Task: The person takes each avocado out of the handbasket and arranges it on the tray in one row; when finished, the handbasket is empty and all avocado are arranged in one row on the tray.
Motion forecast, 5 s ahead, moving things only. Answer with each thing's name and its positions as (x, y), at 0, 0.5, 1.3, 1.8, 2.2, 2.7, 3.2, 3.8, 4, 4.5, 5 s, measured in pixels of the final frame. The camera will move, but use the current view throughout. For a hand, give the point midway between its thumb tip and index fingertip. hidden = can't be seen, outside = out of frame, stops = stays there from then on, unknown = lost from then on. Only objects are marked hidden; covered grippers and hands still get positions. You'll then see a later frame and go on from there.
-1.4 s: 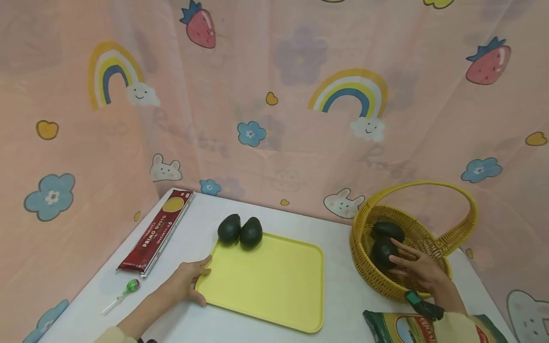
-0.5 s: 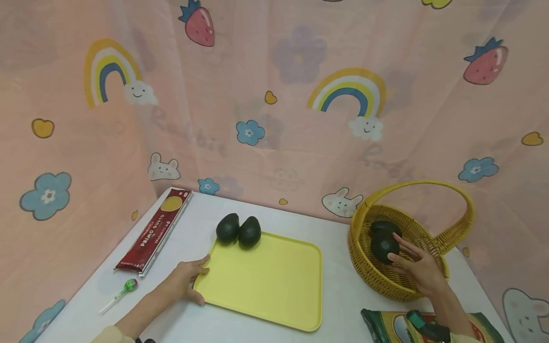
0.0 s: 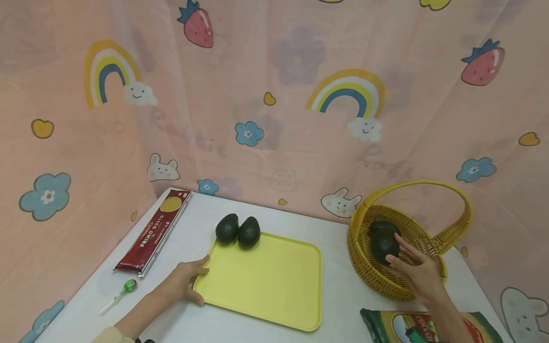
dark green avocado: (384, 246) (368, 247) (323, 246) (302, 245) (294, 243) (286, 242) (279, 240) (271, 239) stops
right hand: (399, 243) (383, 245) (337, 246) (315, 245) (307, 242) (299, 241) (290, 237) (282, 235) (283, 235) (285, 236) (291, 236)

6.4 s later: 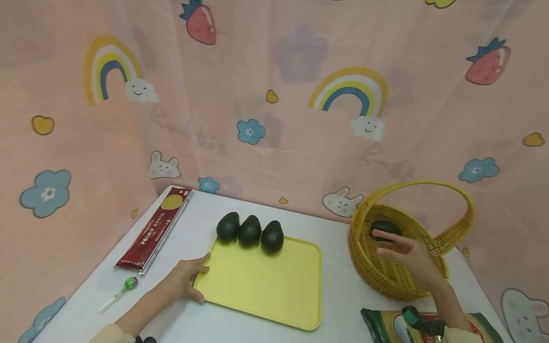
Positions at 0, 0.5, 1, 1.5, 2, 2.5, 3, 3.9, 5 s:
right hand: (383, 239) (401, 223) (400, 225) (405, 230) (404, 229) (401, 228) stops

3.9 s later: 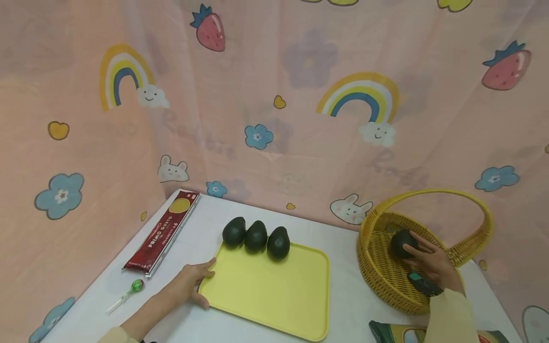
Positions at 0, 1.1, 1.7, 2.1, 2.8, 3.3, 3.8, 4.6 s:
dark green avocado: (403, 244) (401, 246) (402, 254) (403, 255) (391, 256) (368, 258) (341, 259) (321, 258)
right hand: (412, 236) (410, 240) (412, 247) (414, 250) (404, 254) (380, 257) (355, 260) (333, 258)

